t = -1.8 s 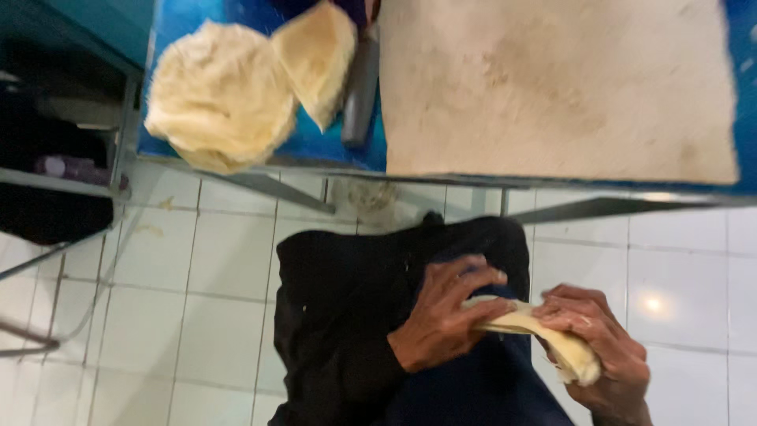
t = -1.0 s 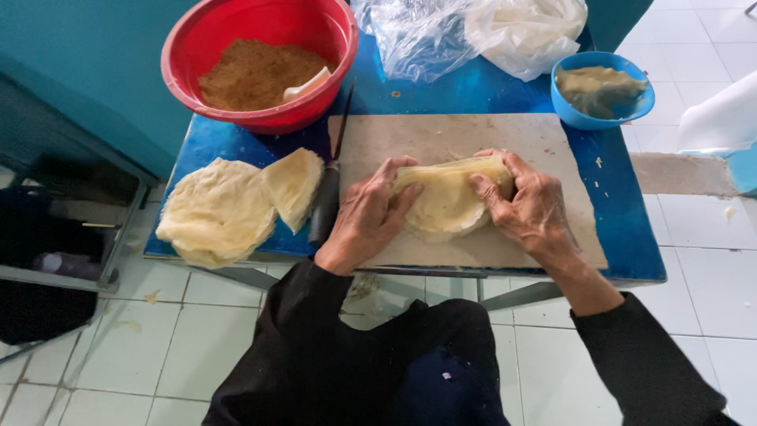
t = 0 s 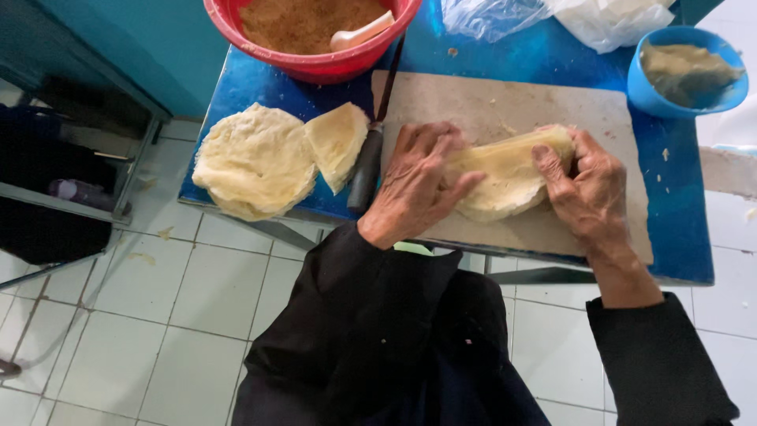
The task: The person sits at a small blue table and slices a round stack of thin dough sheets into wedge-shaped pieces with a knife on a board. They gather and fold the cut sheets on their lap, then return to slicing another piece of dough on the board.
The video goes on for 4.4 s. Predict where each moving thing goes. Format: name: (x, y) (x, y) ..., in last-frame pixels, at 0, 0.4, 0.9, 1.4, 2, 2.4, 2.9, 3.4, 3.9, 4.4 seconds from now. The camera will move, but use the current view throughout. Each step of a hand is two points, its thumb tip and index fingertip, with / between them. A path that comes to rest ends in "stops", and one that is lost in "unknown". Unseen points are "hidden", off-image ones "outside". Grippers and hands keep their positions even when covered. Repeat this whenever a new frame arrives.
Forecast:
folded half-round stack of dough sheets: (505, 173) (505, 173) (505, 177) (495, 180) (509, 174) (513, 169) (492, 167) (487, 164) (496, 163) (503, 165)
knife with dark gray handle: (383, 106) (383, 106) (383, 106) (383, 106) (383, 106) (383, 106) (400, 100) (398, 74) (577, 225) (572, 210)
left hand: (479, 178)/(469, 134) (485, 186)/(483, 141) (473, 177)/(477, 140) (462, 190)/(470, 147) (475, 178)/(488, 138) (461, 186)/(453, 142) (369, 169)/(358, 139) (317, 156)/(313, 132) (457, 289)/(460, 266) (497, 175)/(493, 120)
right hand: (535, 146)/(543, 135) (555, 135)/(562, 125) (558, 139)/(560, 134) (543, 156)/(550, 140) (579, 140)/(580, 128) (584, 134)/(584, 131) (570, 133)/(571, 124) (562, 131)/(576, 111) (464, 295)/(456, 261) (577, 289)/(592, 253)

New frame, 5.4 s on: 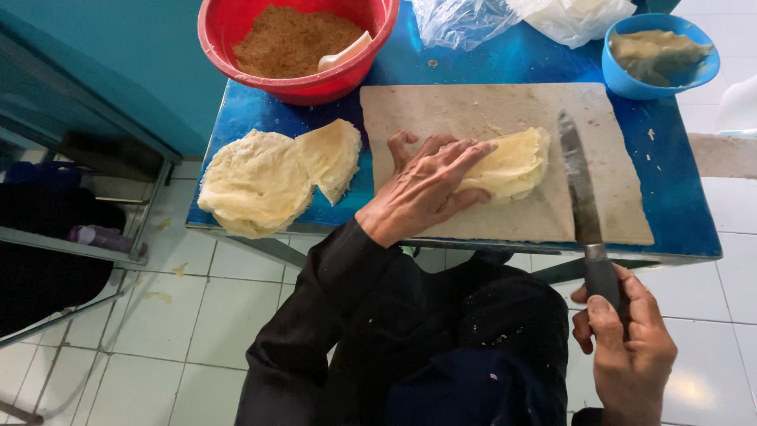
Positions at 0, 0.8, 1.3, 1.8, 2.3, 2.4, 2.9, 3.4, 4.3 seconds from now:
knife with dark gray handle: (587, 221) (608, 141) (536, 108) (536, 108) (536, 108) (536, 108) (536, 108) (536, 108) (602, 170)
left hand: (486, 202)/(487, 147) (491, 177)/(486, 139) (504, 195)/(494, 144) (507, 222)/(496, 144) (510, 216)/(499, 137) (508, 202)/(498, 137) (470, 169)/(479, 127) (466, 188)/(476, 157) (486, 190)/(480, 140)
right hand: (599, 296)/(605, 269) (628, 205)/(644, 165) (548, 180)/(540, 155) (543, 172)/(532, 154) (556, 160)/(543, 143) (564, 162)/(547, 145) (565, 170)/(541, 150) (539, 195)/(516, 173) (630, 235)/(648, 196)

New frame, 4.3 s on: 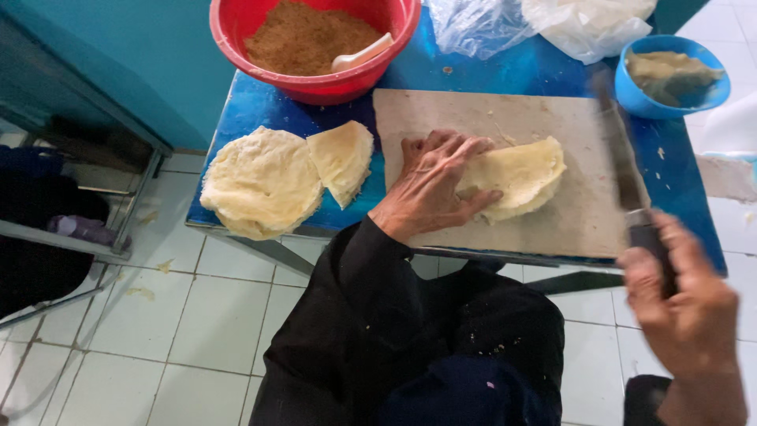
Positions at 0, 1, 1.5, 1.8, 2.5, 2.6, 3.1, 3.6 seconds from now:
knife with dark gray handle: (630, 189) (519, 226) (511, 230) (511, 229) (524, 234) (518, 235) (510, 232) (565, 233)
left hand: (493, 201)/(489, 150) (497, 173)/(498, 140) (496, 190)/(505, 159) (503, 193)/(503, 163) (483, 167)/(486, 138) (472, 145)/(475, 120) (494, 174)/(486, 146) (504, 225)/(509, 169)
right hand: (633, 253)/(652, 214) (568, 280)/(580, 231) (555, 286)/(565, 236) (537, 291)/(550, 240) (531, 288)/(543, 240) (531, 289)/(544, 240) (535, 288)/(549, 241) (587, 298)/(607, 259)

